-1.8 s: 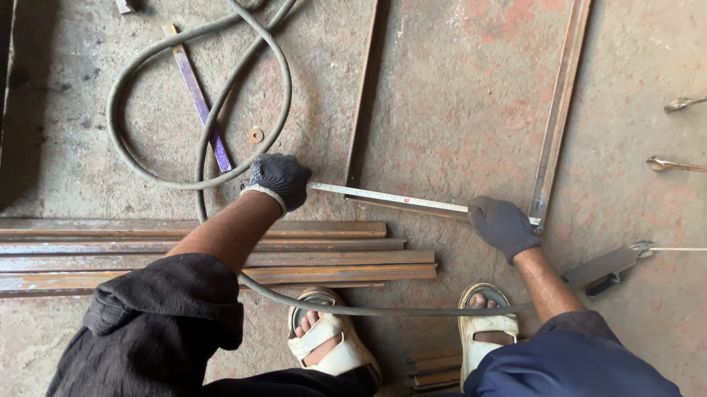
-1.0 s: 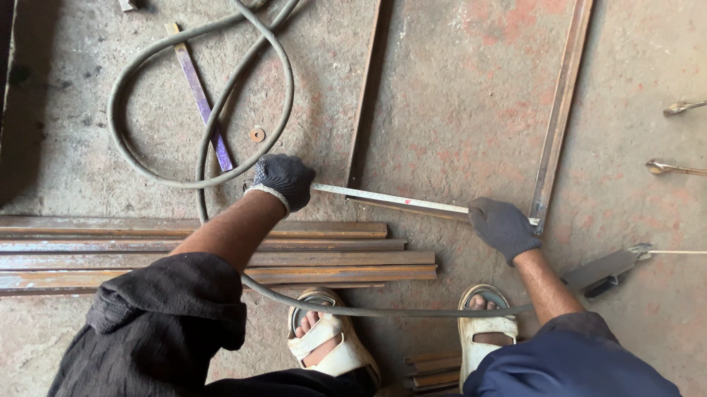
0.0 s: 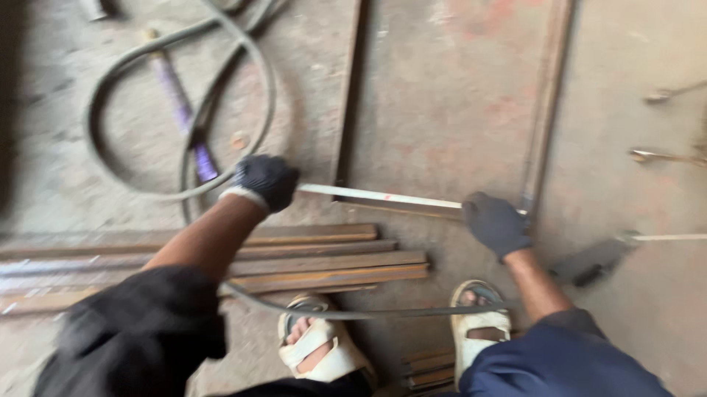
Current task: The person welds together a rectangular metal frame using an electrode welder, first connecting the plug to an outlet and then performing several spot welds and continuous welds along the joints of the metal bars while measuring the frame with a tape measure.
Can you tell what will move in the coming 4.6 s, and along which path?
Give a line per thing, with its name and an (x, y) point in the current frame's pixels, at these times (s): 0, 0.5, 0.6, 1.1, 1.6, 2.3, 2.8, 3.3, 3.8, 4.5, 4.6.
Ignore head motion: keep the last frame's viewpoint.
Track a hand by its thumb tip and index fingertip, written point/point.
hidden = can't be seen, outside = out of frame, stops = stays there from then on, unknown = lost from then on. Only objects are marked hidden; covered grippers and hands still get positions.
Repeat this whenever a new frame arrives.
blue tape measure with white blade: (376, 195) (390, 200) (391, 198) (391, 197) (388, 196) (384, 200) stops
left hand: (288, 182)/(289, 186) (312, 189)/(303, 188) (312, 188)/(301, 187) (314, 184)/(303, 185) (310, 184)/(299, 184) (303, 188)/(297, 186) (302, 190)/(296, 187) stops
right hand: (465, 203)/(471, 203) (483, 208)/(490, 211) (482, 209)/(488, 209) (483, 206)/(489, 209) (479, 206)/(485, 209) (472, 206)/(479, 205) (469, 206)/(478, 204) stops

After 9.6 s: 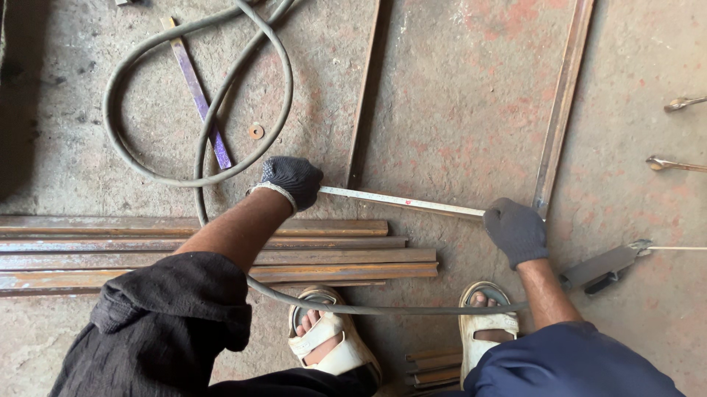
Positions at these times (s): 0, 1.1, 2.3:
blue tape measure with white blade: (399, 201) (440, 139) (381, 157)
left hand: (314, 188)/(310, 188) (435, 165)/(426, 170) (345, 205)/(356, 190)
right hand: (484, 206)/(490, 204) (438, 171)/(422, 170) (369, 130)/(357, 141)

